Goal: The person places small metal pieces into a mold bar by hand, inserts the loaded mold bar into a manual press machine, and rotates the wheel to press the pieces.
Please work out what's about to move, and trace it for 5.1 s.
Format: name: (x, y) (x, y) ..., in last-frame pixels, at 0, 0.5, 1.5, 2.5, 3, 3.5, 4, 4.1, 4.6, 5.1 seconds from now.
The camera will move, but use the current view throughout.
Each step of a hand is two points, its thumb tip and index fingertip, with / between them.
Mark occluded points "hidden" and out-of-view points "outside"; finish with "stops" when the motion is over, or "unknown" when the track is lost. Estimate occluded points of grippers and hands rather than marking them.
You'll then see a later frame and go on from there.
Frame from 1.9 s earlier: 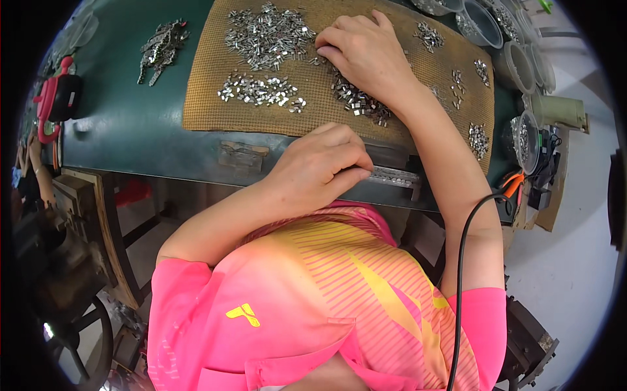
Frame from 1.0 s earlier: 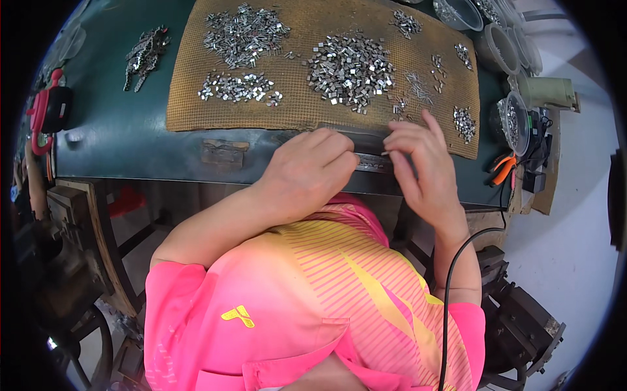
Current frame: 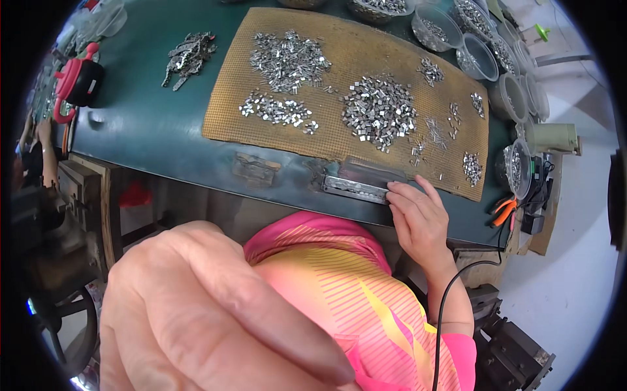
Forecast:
small silver metal piece: hidden hidden hidden (315, 112) (310, 114) (319, 126) (380, 193) (380, 194) hidden hidden
small silver metal piece: hidden hidden hidden hidden hidden (370, 113) (407, 176) (407, 180) (390, 190) hidden
right hand: (392, 206)/(390, 194) (387, 149)/(383, 138) (392, 135)/(395, 129) (391, 205)/(388, 190) (335, 89)/(338, 82) (376, 119)/(375, 112) (413, 179)/(413, 170) (413, 182)/(412, 172) (396, 197)/(399, 190) (386, 195)/(387, 188)

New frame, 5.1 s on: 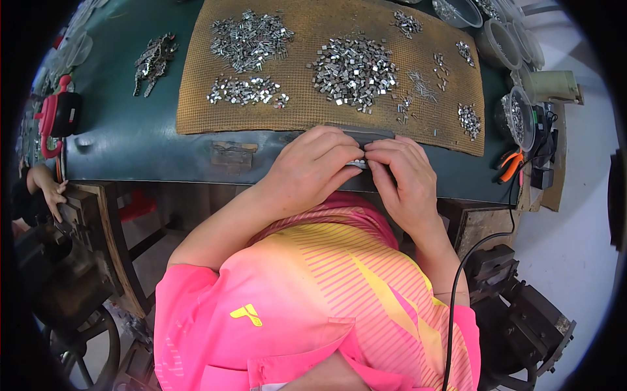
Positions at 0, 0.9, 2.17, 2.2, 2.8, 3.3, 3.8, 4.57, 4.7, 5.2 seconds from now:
long metal mold bar: (361, 162) (370, 159) (465, 285) (466, 290) (470, 292) (482, 280) (486, 282) (491, 280) stops
left hand: (353, 172)/(359, 153) (345, 173)/(366, 155) (472, 263)/(485, 260) (475, 267)/(487, 264) (484, 270)/(495, 270) (465, 292)/(477, 283) (461, 284)/(474, 282) (468, 279)/(484, 278) (473, 278)/(488, 277) (478, 281)/(492, 282)
right hand: (374, 161)/(373, 153) (396, 181)/(398, 151) (441, 305)/(461, 304) (442, 309)/(459, 308) (444, 311)/(460, 314) (448, 283)/(477, 302) (427, 343)/(430, 347) outside outside outside

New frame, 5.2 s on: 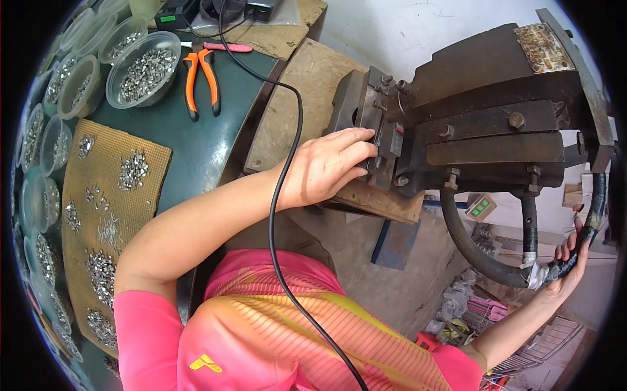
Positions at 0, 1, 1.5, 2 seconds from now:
left hand: (359, 172)/(370, 152) (366, 178)/(375, 129) stops
right hand: (584, 239)/(578, 220) (576, 237)/(576, 226) (535, 255)/(535, 255) (539, 253)/(544, 247)

